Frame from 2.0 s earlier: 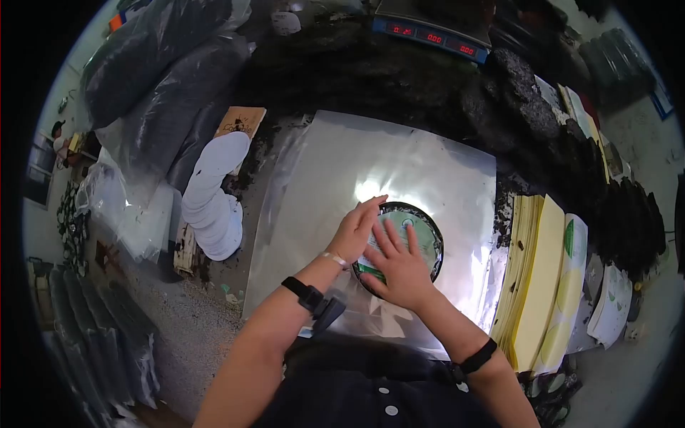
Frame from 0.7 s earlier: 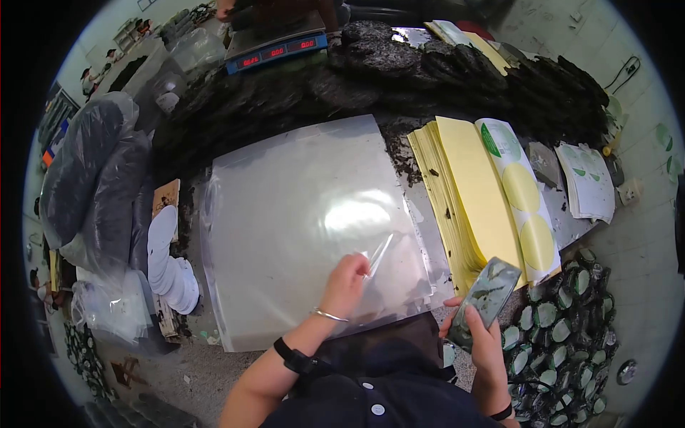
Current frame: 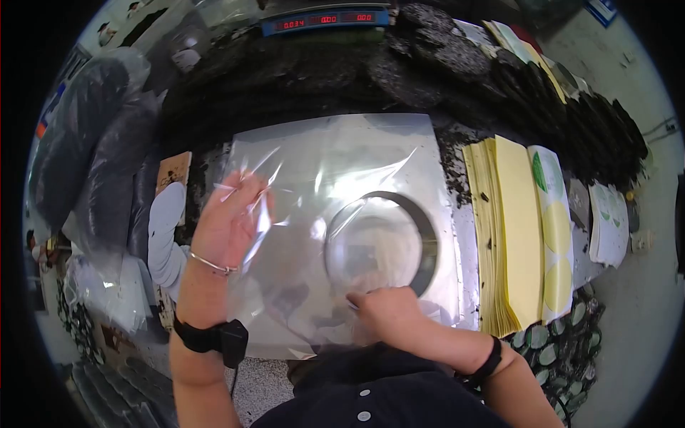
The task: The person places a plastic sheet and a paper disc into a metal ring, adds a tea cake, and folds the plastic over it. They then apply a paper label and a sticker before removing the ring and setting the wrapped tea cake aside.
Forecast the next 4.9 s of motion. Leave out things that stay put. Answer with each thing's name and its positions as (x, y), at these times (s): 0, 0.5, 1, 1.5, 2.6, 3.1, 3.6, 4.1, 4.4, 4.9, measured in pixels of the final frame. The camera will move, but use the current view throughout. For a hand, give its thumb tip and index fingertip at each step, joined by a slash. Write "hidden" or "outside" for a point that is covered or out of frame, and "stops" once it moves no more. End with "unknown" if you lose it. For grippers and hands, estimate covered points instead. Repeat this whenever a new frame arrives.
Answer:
metal ring: (381, 249) (331, 239) stops
white paper disc: hidden hidden (168, 212) (165, 213) (335, 246) hidden hidden hidden hidden hidden
dark round tea cake: hidden hidden (433, 30) (440, 39) (382, 233) (315, 238) (327, 237) (325, 205) hidden hidden
dark round tea cake: hidden hidden hidden hidden (445, 54) (445, 54) (445, 54) (439, 61) (337, 208) (330, 239)
left hand: (251, 174)/(263, 176) (406, 334)/(407, 321) (183, 215)/(184, 215) (176, 210)/(176, 210) (347, 280)/(345, 262) (330, 287)/(316, 213) (332, 267)/(323, 222) (299, 203)/(296, 178) (209, 235)/(233, 209) (364, 256)/(370, 214)
right hand: (356, 305)/(355, 298) (368, 359)/(358, 344) (450, 153)/(447, 137) (447, 73)/(447, 48) (435, 274)/(440, 244) (344, 277)/(331, 216) (335, 265)/(330, 225) (467, 57)/(459, 42) (394, 263)/(377, 251) (376, 292)/(357, 276)

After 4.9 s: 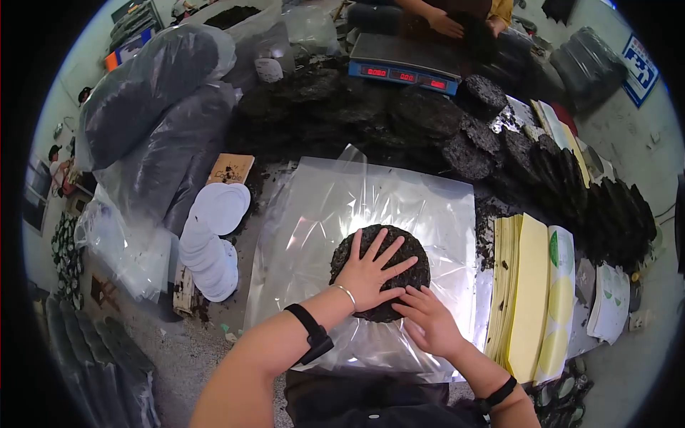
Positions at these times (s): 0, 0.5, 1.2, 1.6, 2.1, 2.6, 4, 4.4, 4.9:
clear plastic sheet: (364, 267) (364, 267) (364, 267) (367, 269) (382, 239) (382, 269) (381, 284) stops
dark round tea cake: (380, 273) (379, 271) (381, 271) (378, 301) (380, 286) (380, 263) (375, 280) (376, 281) (372, 285)
left hand: (403, 294)/(416, 260) (402, 294)/(409, 255) (404, 297)/(411, 256) (399, 336)/(406, 342) (386, 281)/(376, 274) (345, 310)/(349, 284) (383, 285)/(395, 259) (380, 294)/(397, 274) (391, 302)/(398, 274)
right hand: (407, 325)/(396, 308) (400, 306)/(397, 285) (448, 329)/(460, 321) (406, 365)/(419, 344) (395, 287)/(396, 266) (368, 275)/(369, 246) (411, 292)/(409, 286) (392, 325)/(397, 309) (552, 261)/(556, 250)

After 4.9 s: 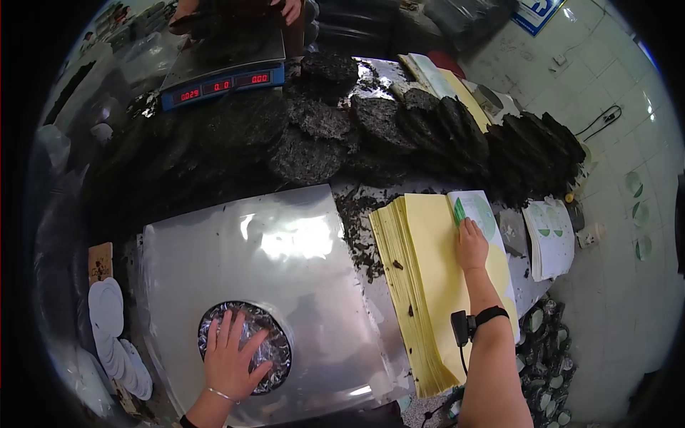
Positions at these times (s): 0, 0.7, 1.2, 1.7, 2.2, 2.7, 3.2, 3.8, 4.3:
metal ring: (245, 348) (245, 348) (245, 348) (245, 348) (240, 369) outside (431, 424) (451, 412) (466, 350)
dark round tea cake: (245, 348) (245, 348) (245, 348) (245, 348) (245, 348) (287, 355) hidden hidden hidden
round green and white sticker: (474, 217) (543, 228) (242, 348) (228, 357) (231, 375) (283, 383) hidden hidden hidden
left hand: (269, 366)/(262, 334) (269, 364)/(248, 321) (256, 359)/(251, 332) (236, 395)/(222, 369) (200, 320)/(205, 309) (266, 377)/(248, 354) (348, 357)/(320, 321) (357, 378)/(351, 373) (359, 380)/(351, 379)
right hand: (462, 233)/(463, 219) (562, 244)/(562, 238) (270, 390)/(251, 358) (225, 356)/(213, 319) outside/(238, 416) (381, 422)/outside (423, 420)/outside (479, 404)/(413, 424) (444, 368)/(425, 369)

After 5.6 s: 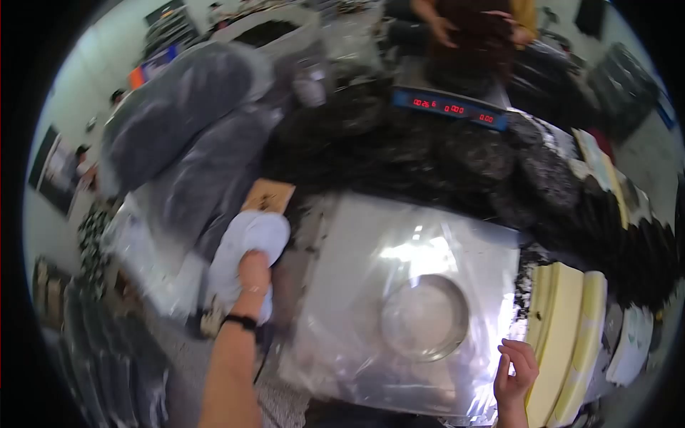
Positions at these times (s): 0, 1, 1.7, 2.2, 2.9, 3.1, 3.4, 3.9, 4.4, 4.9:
white paper disc: (260, 238) (267, 238) (437, 322) hidden hidden hidden hidden hidden hidden hidden
dark round tea cake: (549, 177) (558, 175) (554, 302) (434, 326) (442, 321) (445, 315) (449, 302) hidden hidden hidden
dark round tea cake: hidden hidden hidden (549, 182) (549, 182) (549, 182) (544, 177) (438, 321) (429, 317) (428, 314)
left hand: (262, 262)/(262, 264) (262, 237)/(265, 247) (434, 354)/(445, 334) (413, 350)/(425, 292) (433, 317)/(445, 288) (433, 323)/(438, 286) (426, 309)/(431, 275) (402, 319)/(412, 279) (446, 338)/(461, 306) (435, 336)/(452, 304)
right hand: (503, 352)/(502, 351) (542, 204)/(543, 174) (527, 323)/(538, 304) (431, 367)/(442, 312) (453, 312)/(459, 299) (525, 245)/(531, 228) (551, 196)/(551, 173) (444, 367)/(430, 348) (435, 370)/(445, 348) (426, 351)/(433, 344)

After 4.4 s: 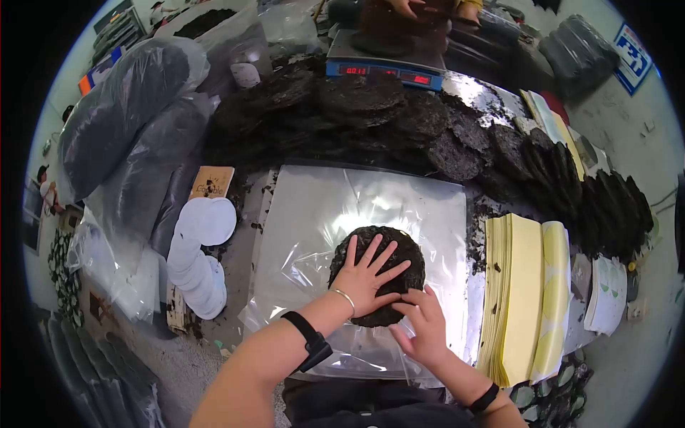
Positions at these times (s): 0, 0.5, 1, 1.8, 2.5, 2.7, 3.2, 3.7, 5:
clear plastic sheet: (362, 273) (362, 273) (362, 271) (375, 240) (384, 271) (384, 273) (381, 273) (386, 280) (386, 280)
left hand: (398, 296)/(408, 262) (388, 297)/(401, 262) (401, 297)/(405, 259) (387, 289)/(371, 264) (374, 269)/(380, 255) (371, 278)/(378, 266) (383, 280)/(394, 250) (379, 285)/(397, 260) (396, 304)/(402, 261)
right hand: (390, 329)/(396, 306) (379, 312)/(385, 303) (405, 364)/(395, 366) (392, 291)/(400, 265) (371, 291)/(372, 276) (377, 284)/(394, 256) (391, 298)/(393, 265) (551, 363)/(563, 367) (538, 357)/(544, 349)

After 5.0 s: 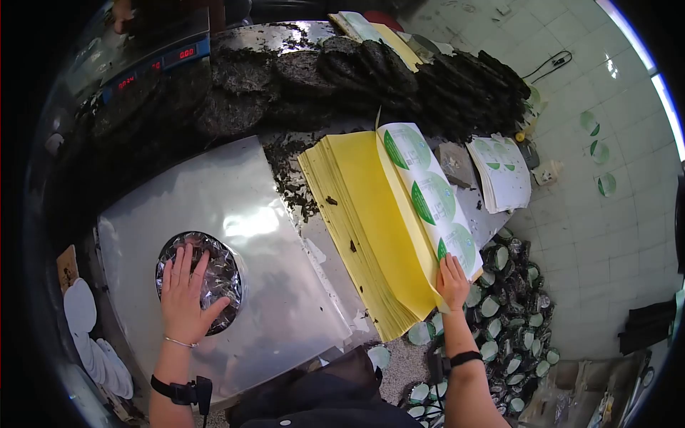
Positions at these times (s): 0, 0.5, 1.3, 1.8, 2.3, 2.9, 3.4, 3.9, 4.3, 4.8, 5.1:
metal ring: (201, 284) (201, 284) (201, 284) (201, 284) (199, 297) (420, 386) (414, 368) (376, 262) (183, 278) stops
dark round tea cake: (199, 284) (199, 284) (199, 284) (199, 284) (199, 284) (445, 314) hidden hidden hidden hidden hidden
round green and white sticker: (457, 250) (522, 253) (188, 283) (188, 294) (188, 305) (455, 355) hidden hidden hidden hidden hidden
clear plastic sheet: hidden hidden hidden hidden hidden (191, 383) (219, 286) (214, 277) (213, 277) (209, 270) (209, 270)
white paper disc: hidden hidden hidden hidden hidden hidden hidden hidden (69, 307) (79, 305) (84, 301)
left hand: (225, 301)/(203, 254) (225, 300)/(200, 257) (204, 310)/(195, 282) (199, 363)/(178, 337) (155, 287)/(161, 273) outside/(387, 401) (284, 321)/(283, 324) (275, 312)/(279, 326) (278, 328)/(270, 324) (96, 306)/(84, 302) (94, 306)/(94, 313)
right hand: (442, 270)/(444, 259) (530, 267)/(523, 267) (184, 288)/(168, 252) unknown

